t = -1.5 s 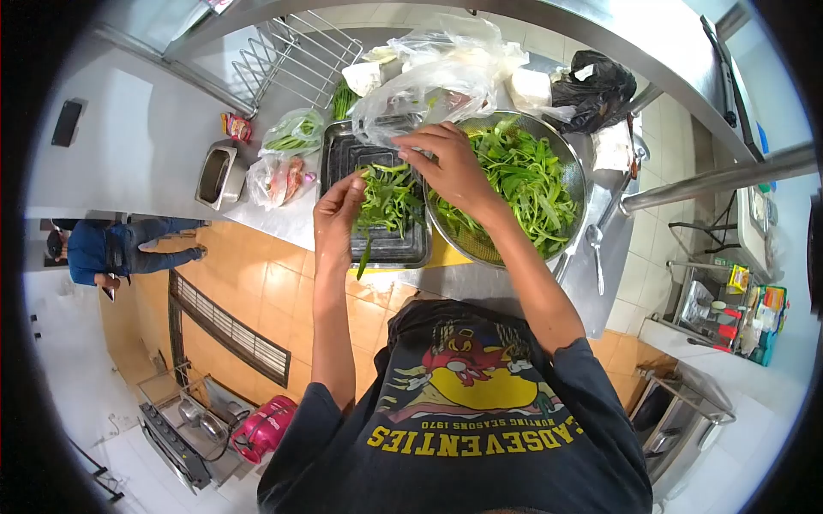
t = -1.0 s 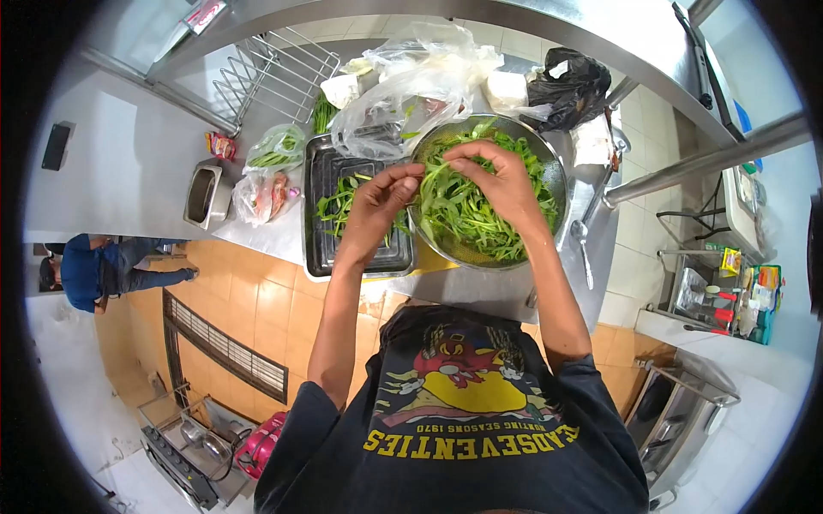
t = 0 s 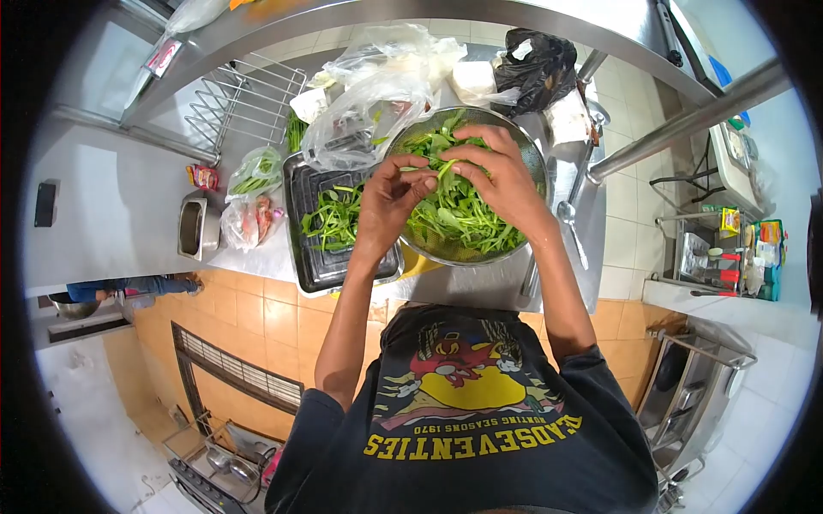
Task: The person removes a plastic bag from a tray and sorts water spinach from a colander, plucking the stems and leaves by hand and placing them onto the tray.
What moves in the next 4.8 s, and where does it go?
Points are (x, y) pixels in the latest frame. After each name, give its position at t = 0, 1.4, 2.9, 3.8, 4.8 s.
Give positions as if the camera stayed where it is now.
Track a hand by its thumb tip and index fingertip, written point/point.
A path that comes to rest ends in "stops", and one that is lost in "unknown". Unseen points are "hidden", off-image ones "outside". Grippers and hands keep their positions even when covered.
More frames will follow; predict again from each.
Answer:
leafy water spinach sprig: (441, 173) (435, 183) (329, 206) hidden hidden
left hand: (432, 183)/(424, 162) (433, 186)/(429, 182) (324, 206)/(316, 196) (460, 208)/(446, 163) (322, 203)/(325, 200)
right hand: (458, 168)/(451, 154) (450, 186)/(449, 176) (479, 161)/(476, 151) (460, 177)/(459, 167) (481, 169)/(475, 165)

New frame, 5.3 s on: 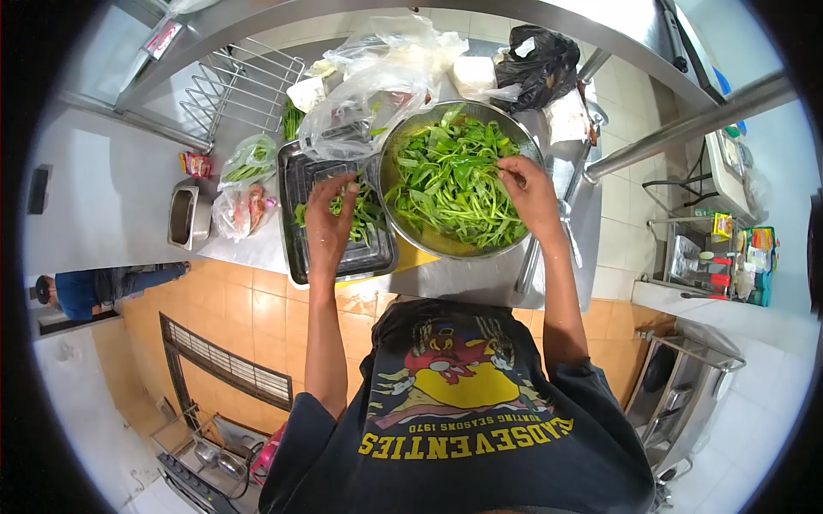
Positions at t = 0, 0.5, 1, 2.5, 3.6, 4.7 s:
long thick water spinach stem: hidden hidden (491, 206) (453, 160) (444, 131) (469, 152)
left hand: (353, 189)/(350, 177) (417, 193)/(416, 183) (414, 189)/(415, 179) (436, 179)/(434, 160) (425, 171)/(425, 167) (441, 179)/(440, 177)
right hand: (502, 174)/(503, 165) (486, 187)/(493, 180) (485, 205)/(489, 200) (481, 164)/(478, 159) (456, 168)/(453, 162) (457, 170)/(456, 167)

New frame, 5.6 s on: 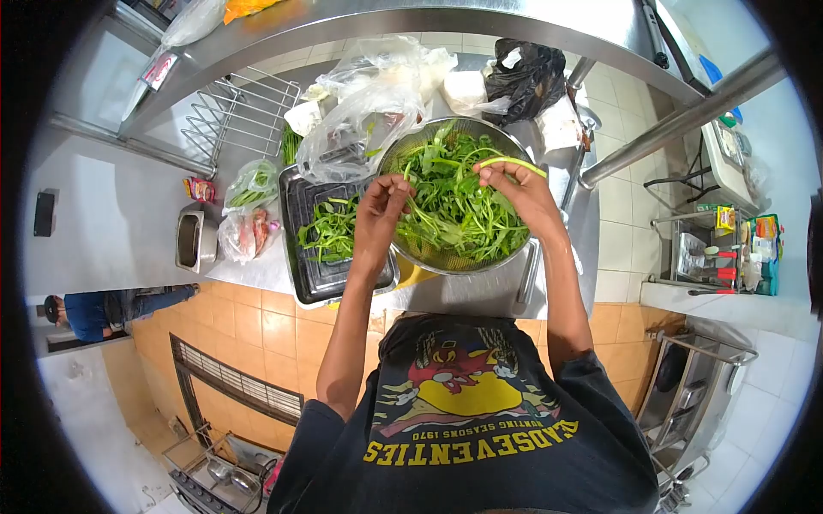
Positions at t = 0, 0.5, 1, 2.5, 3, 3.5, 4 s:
long thick water spinach stem: (495, 161) (479, 153) (427, 182) (370, 217) (363, 223) (399, 199) (415, 206)
left hand: (406, 187)/(407, 183) (423, 183)/(421, 171) (433, 185)/(436, 180) (380, 221)/(385, 222) (375, 228)/(381, 229) (403, 202)/(407, 194) (425, 215)/(426, 202)
right hand: (485, 173)/(476, 174) (477, 181)/(471, 183) (455, 204)/(455, 200) (420, 111)/(424, 103) (343, 171)/(343, 158) (427, 205)/(419, 195) (436, 201)/(437, 198)

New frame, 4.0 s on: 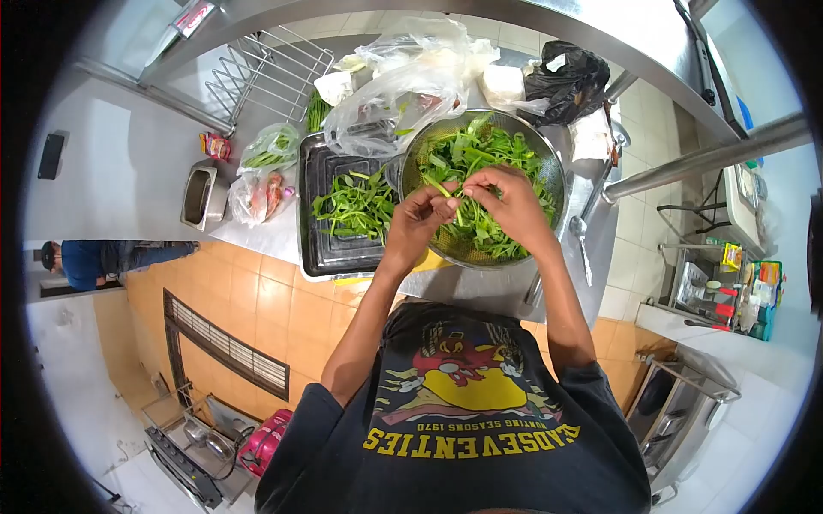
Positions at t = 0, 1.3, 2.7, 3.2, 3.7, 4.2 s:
long thick water spinach stem: (445, 193) (347, 212) hidden hidden hidden hidden
small water spinach leaf: hidden hidden (342, 164) (375, 106) (398, 127) (398, 127)
left hand: (454, 203)/(455, 191) (350, 221)/(341, 206) (344, 172)/(346, 165) (371, 121)/(370, 105) (442, 157)/(441, 146) (461, 171)/(453, 157)
right hand: (468, 191)/(470, 189) (423, 90)/(420, 80) (518, 158)/(509, 148) (534, 174)/(527, 163) (522, 172)/(521, 167) (519, 182)/(518, 176)

